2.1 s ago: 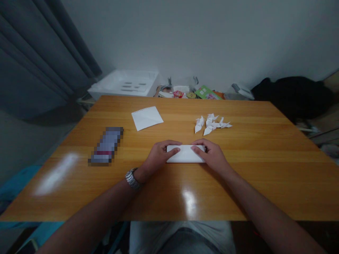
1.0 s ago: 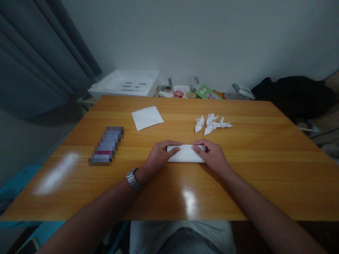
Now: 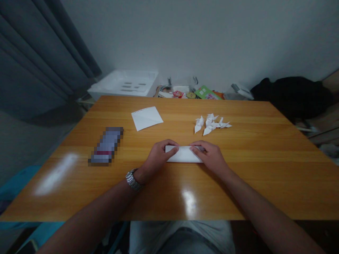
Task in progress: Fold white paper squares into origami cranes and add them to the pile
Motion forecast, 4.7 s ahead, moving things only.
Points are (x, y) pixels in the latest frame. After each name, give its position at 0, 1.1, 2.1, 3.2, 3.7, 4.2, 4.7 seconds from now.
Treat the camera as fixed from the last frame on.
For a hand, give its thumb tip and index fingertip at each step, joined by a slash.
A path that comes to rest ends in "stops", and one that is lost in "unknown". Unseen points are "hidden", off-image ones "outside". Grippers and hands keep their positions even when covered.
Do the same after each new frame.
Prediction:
folded white paper sheet: (184, 154) (183, 159) (184, 147) (185, 146) (185, 147) (183, 148) (182, 149)
left hand: (178, 148)/(178, 148) (178, 151)/(180, 145) (183, 150)/(183, 145) (179, 144)/(178, 148) (177, 143)/(178, 144) (173, 140)/(172, 143) (173, 140)/(169, 146)
right hand: (192, 148)/(190, 147) (186, 153)/(184, 158) (189, 144)/(187, 147) (191, 143)/(189, 146) (190, 144)/(188, 148) (188, 146)/(186, 150) (188, 146)/(186, 151)

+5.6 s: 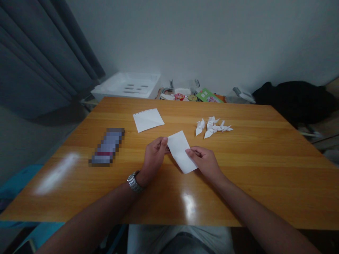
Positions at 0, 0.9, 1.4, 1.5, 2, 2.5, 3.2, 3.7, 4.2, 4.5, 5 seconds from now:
folded white paper sheet: (182, 152) (186, 170) (180, 172) (179, 173) (184, 166) (184, 162) (181, 162) (187, 153) (184, 150) (183, 148) (184, 147)
left hand: (170, 137)/(171, 146) (179, 149)/(177, 156) (176, 146)/(177, 151) (177, 148)/(178, 151) (181, 152)/(181, 157) (178, 148)/(178, 155) (175, 144)/(174, 150) (182, 153)/(181, 157) (180, 149)/(177, 154) (179, 147)/(176, 153) (180, 148)/(179, 152)
right hand: (187, 150)/(185, 154) (190, 148)/(189, 155) (187, 151)/(185, 155) (186, 152)/(185, 157) (191, 148)/(189, 152) (188, 150)/(190, 158) (186, 152)/(187, 160) (192, 145)/(192, 152) (192, 146)/(190, 152) (188, 150)/(187, 156) (190, 150)/(189, 154)

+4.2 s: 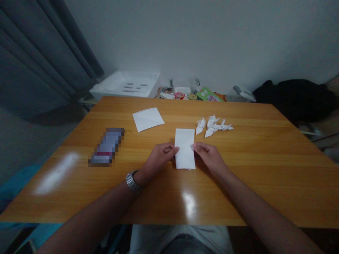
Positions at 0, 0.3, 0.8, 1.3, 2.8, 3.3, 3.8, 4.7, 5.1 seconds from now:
folded white paper sheet: (185, 149) (184, 147) (185, 146) (184, 146) (185, 165) (185, 165) (186, 166) (185, 165) (183, 165)

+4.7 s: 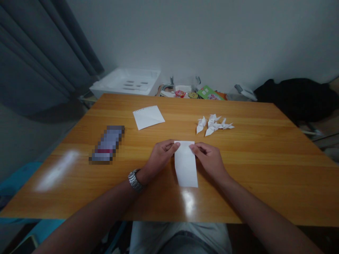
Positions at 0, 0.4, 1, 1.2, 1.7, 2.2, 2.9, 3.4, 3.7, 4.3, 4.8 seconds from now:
folded white paper sheet: (185, 164) (183, 163) (183, 156) (187, 150) (188, 148) (190, 146) (192, 144) (192, 144) (192, 144) (188, 154) (186, 146)
left hand: (180, 144)/(181, 150) (182, 145)/(180, 150) (175, 138)/(176, 135) (182, 145)/(182, 150) (184, 150)/(185, 155) (185, 153)/(184, 159) (187, 155)/(187, 159) (186, 153)/(189, 159) (187, 153)/(189, 162) (181, 155)/(184, 153) (182, 163)/(187, 155)
right hand: (191, 146)/(191, 153) (190, 147)/(187, 151) (188, 149)/(189, 157) (192, 145)/(192, 152) (195, 144)/(193, 150) (196, 142)/(194, 147) (199, 140)/(196, 145) (199, 139)/(196, 144) (199, 139)/(196, 144) (192, 148)/(191, 152) (197, 143)/(196, 135)

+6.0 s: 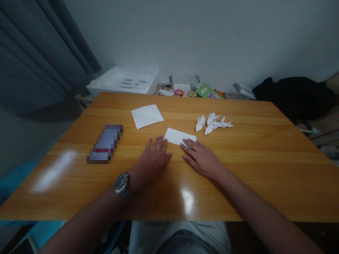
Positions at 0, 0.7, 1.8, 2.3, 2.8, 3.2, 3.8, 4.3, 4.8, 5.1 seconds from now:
folded white paper sheet: (180, 138) (179, 139) (182, 140) (183, 144) (183, 143) (182, 142) (182, 145) (184, 147) (182, 147) (182, 151)
left hand: (171, 154)/(169, 141) (178, 159)/(180, 146) (178, 157)/(179, 145) (177, 160)/(179, 147) (177, 154)/(179, 149) (178, 158)/(178, 150) (176, 154)/(175, 155) (177, 155)/(175, 156) (177, 150)/(174, 141) (176, 151)/(175, 144)
right hand: (184, 156)/(180, 146) (189, 154)/(182, 146) (188, 160)/(180, 155) (191, 158)/(184, 150) (190, 162)/(184, 149) (190, 152)/(185, 152) (189, 150)/(188, 150) (189, 148)/(191, 150) (187, 148)/(190, 151) (186, 151)/(185, 140)

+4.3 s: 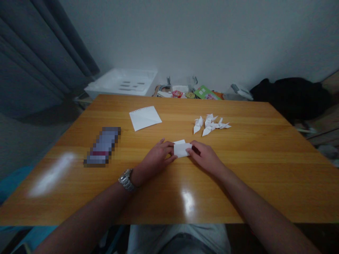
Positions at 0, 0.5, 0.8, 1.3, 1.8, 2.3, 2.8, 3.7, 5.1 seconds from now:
folded white paper sheet: (182, 149) (180, 149) (180, 152) (181, 154) (184, 155) (184, 156) (185, 155) (182, 163) (185, 153)
left hand: (176, 156)/(173, 158) (175, 152)/(173, 142) (174, 152)/(173, 145) (175, 149)/(175, 147) (176, 150)/(176, 146) (177, 149)/(176, 147) (178, 148)/(175, 146) (179, 153)/(178, 153) (181, 150)/(178, 150)
right hand: (188, 149)/(189, 152) (186, 150)/(188, 153) (185, 152)/(183, 142) (186, 151)/(186, 148) (188, 148)/(187, 149) (188, 148)/(186, 147) (189, 148)/(187, 148) (184, 155)/(183, 157) (190, 146)/(189, 150)

